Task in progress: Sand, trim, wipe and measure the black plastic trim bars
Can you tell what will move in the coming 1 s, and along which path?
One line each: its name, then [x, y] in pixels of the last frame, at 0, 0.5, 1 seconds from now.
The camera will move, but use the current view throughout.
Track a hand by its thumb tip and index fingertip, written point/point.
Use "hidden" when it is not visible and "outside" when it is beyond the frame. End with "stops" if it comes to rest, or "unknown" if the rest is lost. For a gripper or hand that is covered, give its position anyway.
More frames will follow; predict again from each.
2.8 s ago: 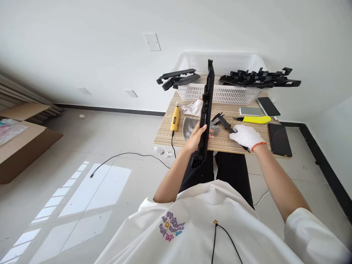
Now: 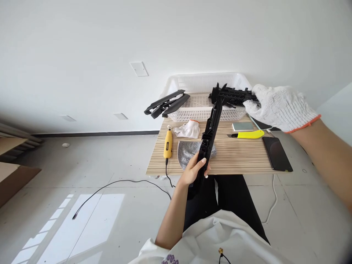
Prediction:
right hand: [249, 101]/[254, 98] [249, 99]/[256, 94] [245, 97]/[248, 89]

